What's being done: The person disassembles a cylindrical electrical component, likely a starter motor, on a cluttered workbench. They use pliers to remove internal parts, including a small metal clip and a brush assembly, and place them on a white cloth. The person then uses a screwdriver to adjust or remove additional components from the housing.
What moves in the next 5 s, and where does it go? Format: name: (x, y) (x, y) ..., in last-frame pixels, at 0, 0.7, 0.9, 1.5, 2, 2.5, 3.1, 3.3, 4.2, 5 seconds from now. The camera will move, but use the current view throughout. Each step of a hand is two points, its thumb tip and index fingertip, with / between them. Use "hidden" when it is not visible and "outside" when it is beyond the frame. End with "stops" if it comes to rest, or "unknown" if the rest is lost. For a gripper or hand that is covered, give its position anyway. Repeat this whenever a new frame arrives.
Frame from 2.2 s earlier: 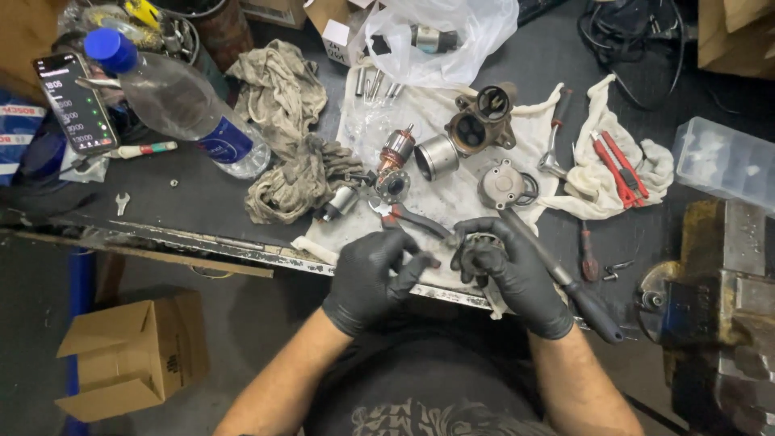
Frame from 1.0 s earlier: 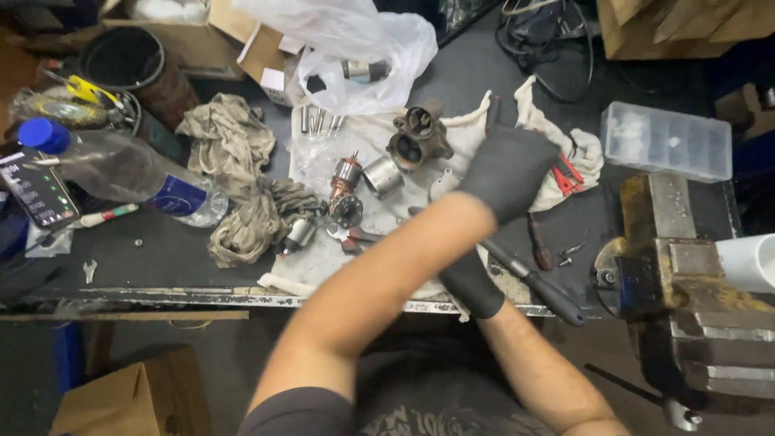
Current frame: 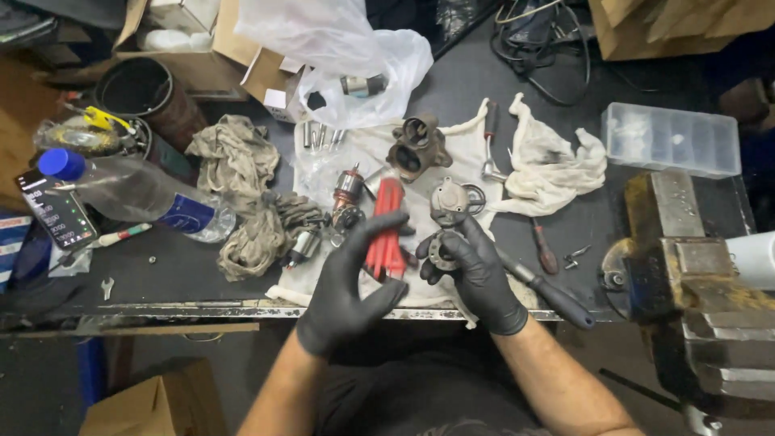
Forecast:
red-handled pliers: (387, 228) (370, 262) (358, 252) (390, 273) (370, 260) (366, 261) (357, 271) (364, 272) (364, 261) (375, 256)
round brush holder assembly: (444, 251) (423, 261) (422, 252) (427, 241) (434, 248) (429, 257) (428, 261) (428, 268) (423, 259) (417, 253)
left hand: (410, 290)/(406, 214) (377, 289)/(373, 245) (367, 285)/(365, 232) (386, 293)/(388, 299) (381, 276)/(366, 246) (386, 263)/(369, 231) (376, 278)/(354, 251) (390, 281)/(382, 241) (397, 267)/(383, 239) (380, 264)/(370, 261)
right hand: (444, 235)/(435, 215) (423, 255)/(415, 245) (416, 246)/(406, 234) (429, 246)/(411, 226) (416, 247)/(415, 227) (408, 258)/(414, 245) (410, 263)/(413, 248) (402, 278)/(404, 255) (409, 278)/(407, 241) (410, 269)/(401, 231)

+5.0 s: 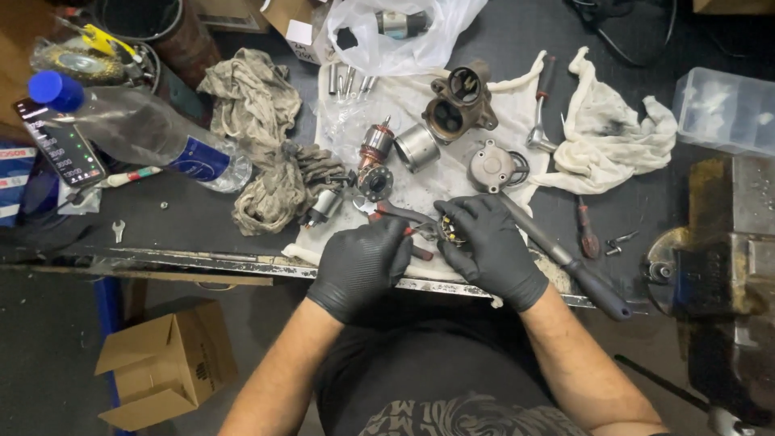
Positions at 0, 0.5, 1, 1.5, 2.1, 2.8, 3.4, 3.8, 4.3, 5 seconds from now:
red-handled pliers: (408, 231) (420, 234) (424, 233) (423, 232) (424, 233) (428, 237) (432, 234) (433, 215) (398, 235) (388, 223)
round brush holder assembly: (451, 230) (455, 238) (456, 239) (457, 238) (457, 238) (459, 239) (458, 240) (460, 217) (484, 220) (473, 220)
black and red handled cutters: (394, 214) (394, 214) (394, 214) (394, 214) (394, 214) (394, 214) (394, 214) (394, 214) (418, 227) (408, 192)
left hand: (410, 239)/(399, 234) (420, 242)/(406, 240) (423, 237)/(407, 240) (420, 236)/(404, 239) (425, 239)/(408, 238) (425, 240)/(405, 241) (425, 242)/(405, 240) (427, 226)/(411, 220) (398, 236)/(395, 222) (405, 241)/(401, 188)
right hand: (440, 247)/(435, 204) (433, 251)/(447, 225) (433, 251)/(445, 224) (432, 250)/(449, 226) (430, 250)/(448, 224) (435, 249)/(452, 227) (437, 251)/(452, 229) (437, 229)/(448, 203) (461, 224)/(475, 205) (451, 224)/(461, 199)

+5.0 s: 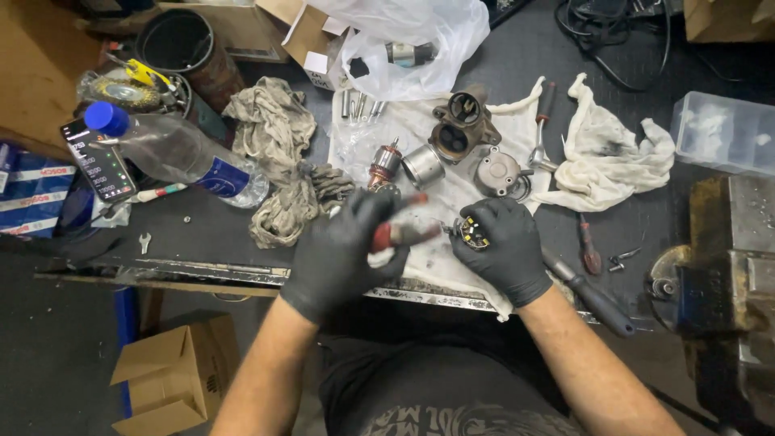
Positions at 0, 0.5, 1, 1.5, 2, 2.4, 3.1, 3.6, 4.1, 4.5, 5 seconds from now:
red-handled pliers: (390, 234) (373, 162) (365, 211) (405, 244) (411, 243) (414, 231) (413, 227) (415, 229) (417, 229) (421, 230) (391, 234)
round brush holder assembly: (473, 233) (443, 210) (434, 233) (434, 233) (436, 236) (445, 224) stops
black and red handled cutters: (406, 203) (376, 169) (328, 144) stops
left hand: (406, 251)/(402, 201) (370, 185)/(361, 165) (371, 219)/(359, 209) (411, 255)/(395, 248) (414, 257)/(397, 251) (411, 242)/(402, 237) (415, 235)/(402, 230) (414, 237)/(400, 236) (413, 237)/(396, 239) (414, 234)/(402, 236) (384, 248)/(376, 230)
right hand: (452, 237)/(461, 212) (428, 231)/(438, 180) (420, 249)/(422, 222) (425, 252)/(428, 216) (427, 255)/(427, 216) (429, 242)/(435, 208) (432, 242)/(432, 204) stops

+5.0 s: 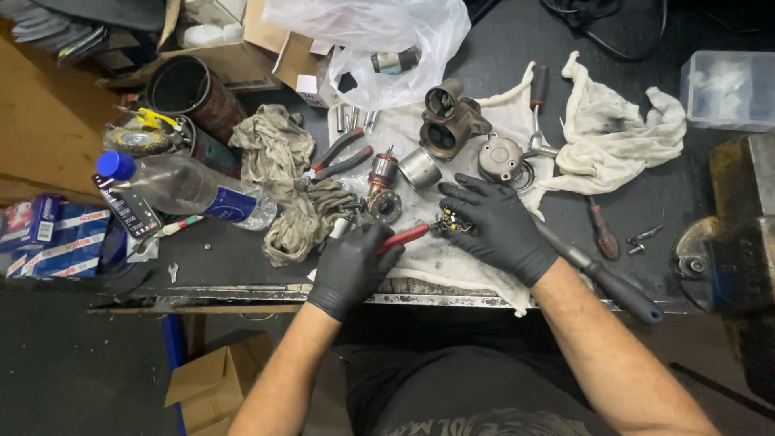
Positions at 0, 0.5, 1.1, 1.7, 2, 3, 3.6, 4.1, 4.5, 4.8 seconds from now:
red-handled pliers: (403, 237) (406, 238) (418, 233) (420, 234) (417, 229) (412, 239) (388, 241) (386, 229) (347, 257) (347, 257)
left hand: (398, 252)/(389, 235) (403, 245)/(373, 248) (408, 247)/(400, 236) (409, 248)/(395, 243) (412, 246)/(394, 242) (408, 248)/(390, 248) (387, 251)/(374, 244) (397, 242)/(383, 227) (443, 237)/(433, 226) (443, 234)/(430, 230)

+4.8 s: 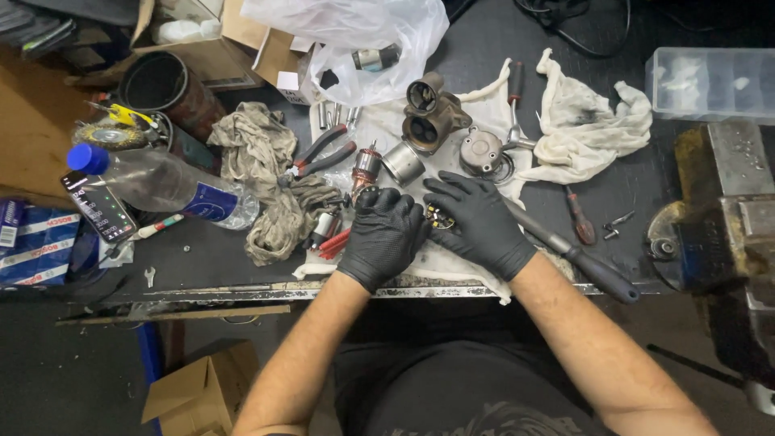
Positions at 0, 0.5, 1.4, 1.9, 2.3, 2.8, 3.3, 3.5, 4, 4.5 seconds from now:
round brush holder assembly: (438, 217) (439, 219) (437, 227) (432, 229) (431, 230) (432, 225) (463, 203) (459, 204) hidden hidden
left hand: (427, 227)/(414, 223) (420, 222)/(410, 220) (418, 225)/(415, 223) (419, 224)/(416, 224) (414, 216)/(409, 225) (409, 240)/(404, 215) (418, 255)/(403, 249) (414, 247)/(401, 247) (422, 235)/(415, 224) (404, 238)/(398, 221)
right hand: (426, 236)/(422, 199) (423, 241)/(423, 207) (423, 241)/(424, 216) (420, 241)/(426, 217) (419, 247)/(428, 216) (431, 247)/(421, 211) (453, 215)/(457, 185) (452, 215)/(457, 186) (426, 196)/(397, 162) (405, 182)/(381, 148)

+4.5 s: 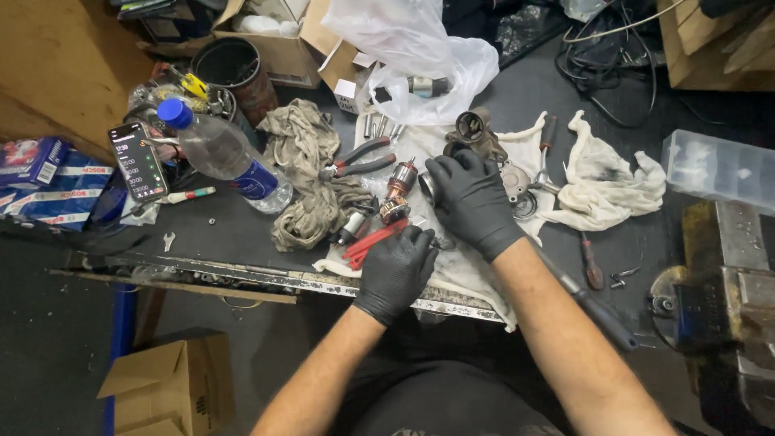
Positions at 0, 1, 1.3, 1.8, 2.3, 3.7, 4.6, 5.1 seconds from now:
silver motor end cap: (513, 180) (509, 182) (521, 170) (455, 200) (437, 231) (445, 237) (444, 239) (438, 240)
left hand: (433, 252)/(431, 235) (438, 257)/(445, 237) (437, 254)/(444, 235) (422, 241)/(433, 239) (406, 213)/(416, 198) (427, 198)/(433, 195) (433, 212)/(432, 200) (431, 217)/(429, 209)
right hand: (440, 202)/(426, 166) (492, 200)/(519, 165) (495, 187)/(523, 151) (486, 180)/(450, 165) (446, 216)/(410, 202) (447, 200)/(424, 230) (441, 203)/(425, 236) (443, 211)/(424, 238)

